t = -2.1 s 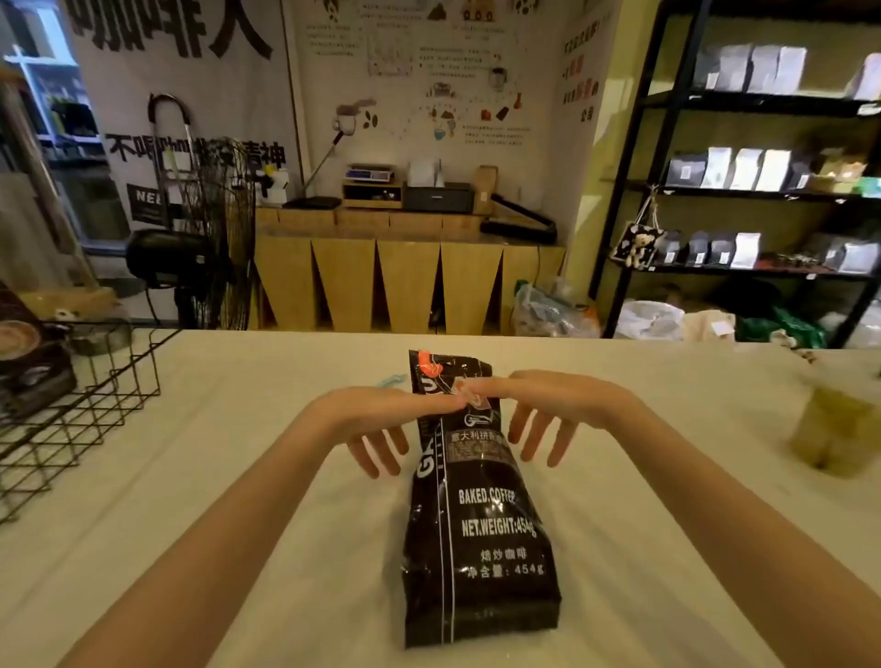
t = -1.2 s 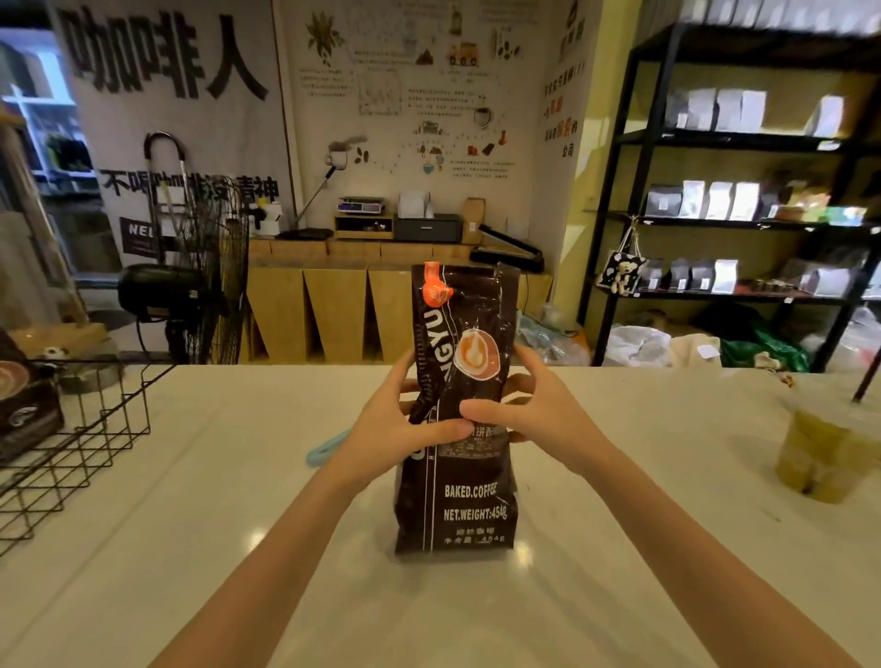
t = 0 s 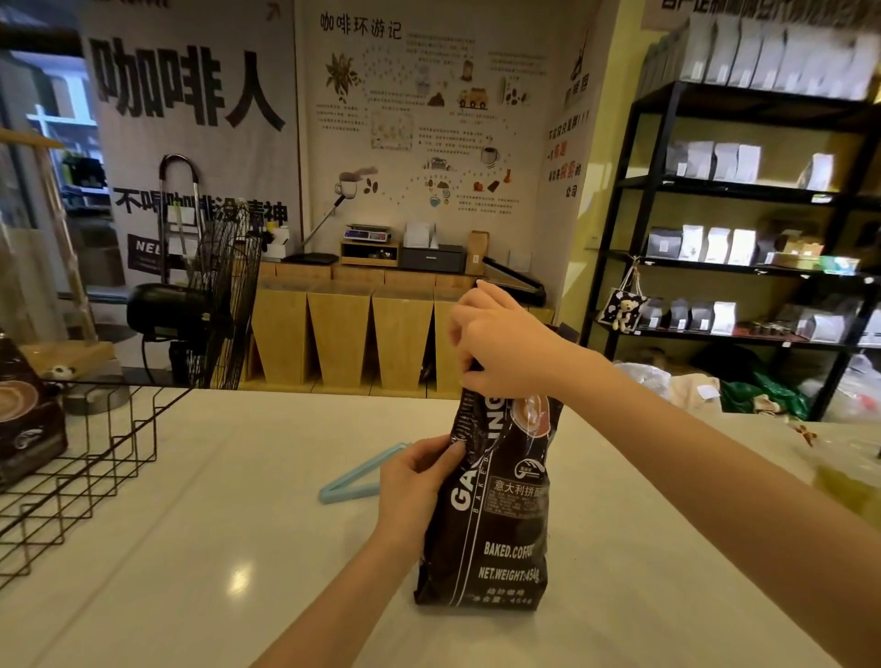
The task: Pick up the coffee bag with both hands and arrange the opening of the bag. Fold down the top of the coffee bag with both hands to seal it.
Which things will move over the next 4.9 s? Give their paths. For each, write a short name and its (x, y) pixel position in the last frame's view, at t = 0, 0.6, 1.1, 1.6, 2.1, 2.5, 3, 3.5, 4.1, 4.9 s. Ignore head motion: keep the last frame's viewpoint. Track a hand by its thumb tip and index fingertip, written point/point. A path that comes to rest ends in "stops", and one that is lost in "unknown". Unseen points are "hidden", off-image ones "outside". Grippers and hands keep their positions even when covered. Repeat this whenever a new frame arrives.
dark brown coffee bag: (498, 468) (514, 478) (515, 475) (515, 476) (524, 476) (515, 473) (516, 473) (515, 467) (500, 466) (487, 466)
left hand: (467, 448)/(467, 437) (461, 436)/(479, 448) (525, 481)/(484, 440) (501, 470)/(484, 439) (494, 465)/(495, 449) (483, 468)/(482, 456) (490, 433)/(489, 437) (479, 433)/(482, 431) (490, 363)/(446, 348) (559, 302)/(529, 328)
right hand: (456, 367)/(464, 373) (470, 357)/(483, 366) (468, 357)/(471, 342) (485, 368)/(487, 362) (497, 359)/(504, 353) (481, 361)/(487, 354) (460, 351)/(491, 346) (487, 320)/(501, 279) (518, 455)/(512, 445) (512, 460)/(516, 449)

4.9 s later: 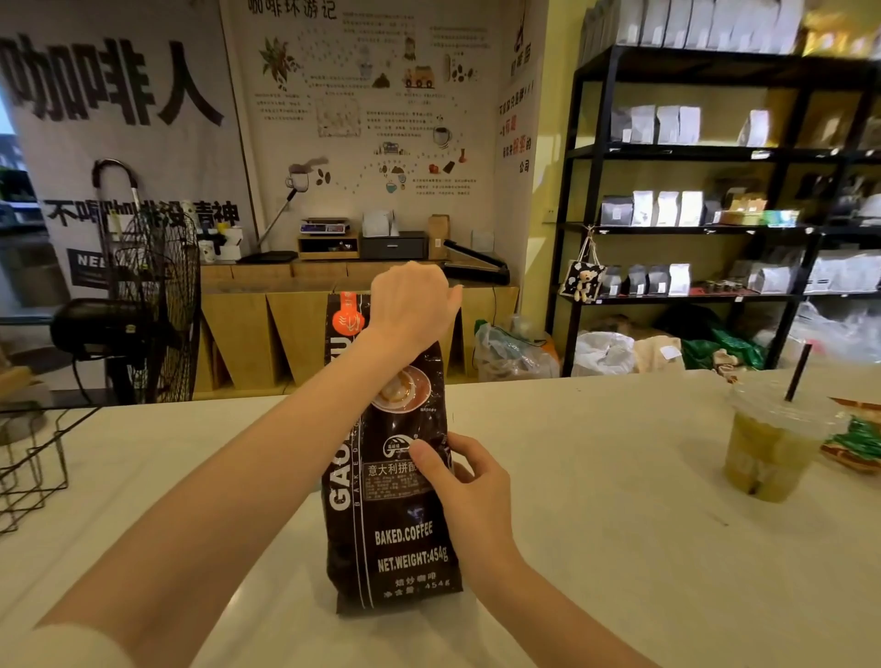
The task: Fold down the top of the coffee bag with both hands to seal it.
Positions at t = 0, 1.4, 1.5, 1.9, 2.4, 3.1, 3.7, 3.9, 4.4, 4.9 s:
dark brown coffee bag: (391, 455) (374, 444) (367, 444) (368, 444) (382, 444) (385, 453) (389, 453) (389, 454) (390, 457) (388, 466)
left hand: (462, 278)/(436, 308) (443, 241)/(415, 292) (427, 232)/(404, 288) (422, 230)/(405, 286) (464, 250)/(437, 303) (404, 330)/(350, 262) (381, 392)/(375, 386) (376, 387)/(375, 385) (380, 377)/(376, 373) (343, 354)/(337, 332)
right hand: (411, 445)/(422, 433) (404, 427)/(405, 406) (401, 427)/(399, 405) (420, 431)/(398, 450) (425, 413)/(401, 413) (405, 400)/(399, 380) (396, 393)/(400, 381) (397, 390)/(399, 385) (404, 373)/(400, 380) (413, 363)/(449, 291)

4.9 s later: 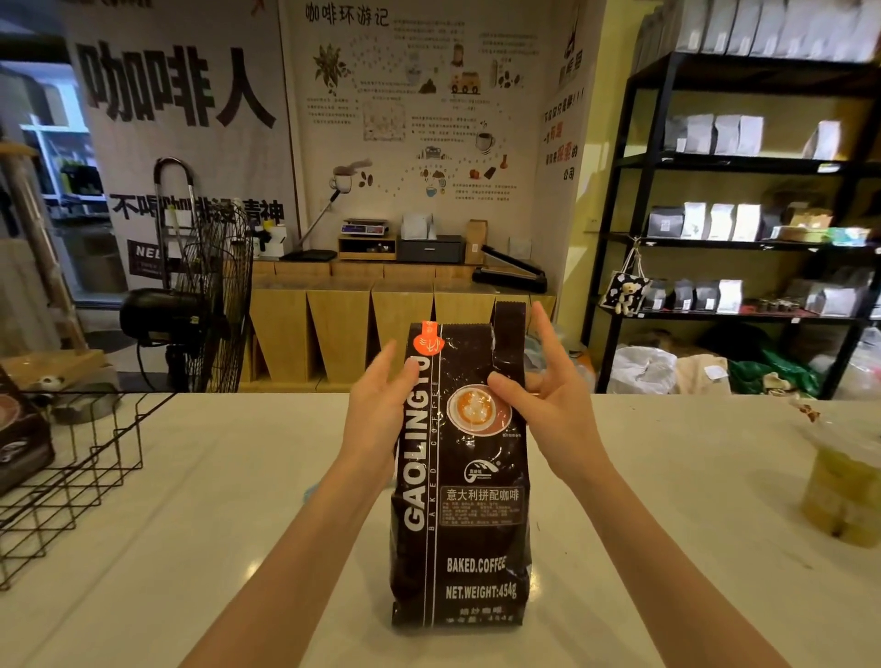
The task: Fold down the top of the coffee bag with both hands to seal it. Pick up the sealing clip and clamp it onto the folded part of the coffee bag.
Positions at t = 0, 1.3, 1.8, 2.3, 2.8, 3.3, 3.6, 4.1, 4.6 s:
dark brown coffee bag: (463, 475) (472, 498) (473, 507) (474, 504) (476, 502) (474, 507) stops
light blue sealing clip: (310, 493) (310, 493) (310, 493) (364, 475) (377, 423) (455, 393) (472, 395) (486, 400) (471, 397)
left hand: (421, 359)/(411, 337) (437, 378)/(450, 385) (433, 378)/(449, 385) (345, 488)/(341, 481) (359, 415)/(362, 412) (408, 386)/(417, 381) (424, 392)/(420, 374) (439, 393)/(445, 366) (428, 394)/(433, 372)
right hand: (492, 373)/(533, 303) (508, 384)/(497, 375) (504, 384)/(494, 381) (504, 385)/(496, 385) (505, 385)/(498, 385) (505, 387)/(495, 380) (506, 386)/(496, 382) (512, 384)/(496, 381) (528, 397)/(519, 355)

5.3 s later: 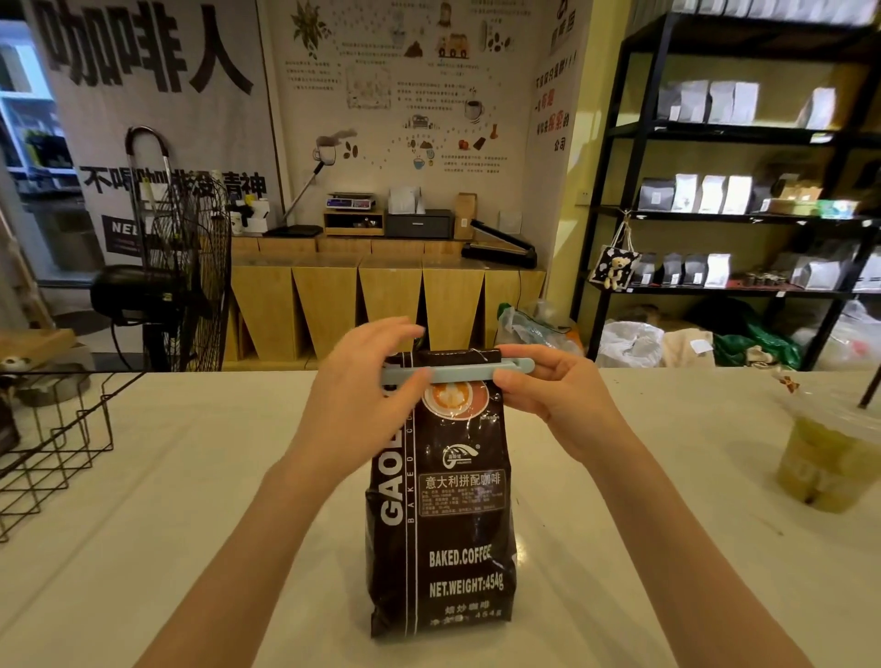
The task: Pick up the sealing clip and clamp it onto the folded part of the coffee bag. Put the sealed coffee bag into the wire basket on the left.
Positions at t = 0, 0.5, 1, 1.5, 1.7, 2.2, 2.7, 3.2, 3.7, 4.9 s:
dark brown coffee bag: (443, 489) (442, 495) (442, 494) (442, 496) (440, 495) (441, 490) (430, 483) (156, 379) outside outside
light blue sealing clip: (457, 372) (448, 370) (446, 372) (446, 374) (443, 373) (447, 373) (429, 367) (129, 244) outside outside
left hand: (429, 363)/(431, 318) (509, 358)/(502, 338) (504, 356)/(498, 340) (505, 355)/(501, 336) (501, 356)/(495, 332) (423, 433)/(412, 413) (400, 426)/(397, 410) (101, 318)/(109, 298) outside outside
right hand: (494, 377)/(496, 350) (508, 377)/(500, 349) (506, 371)/(491, 358) (511, 370)/(495, 360) (505, 370)/(487, 358) (503, 375)/(489, 363) (457, 451)/(453, 435) (198, 348)/(201, 330) outside outside

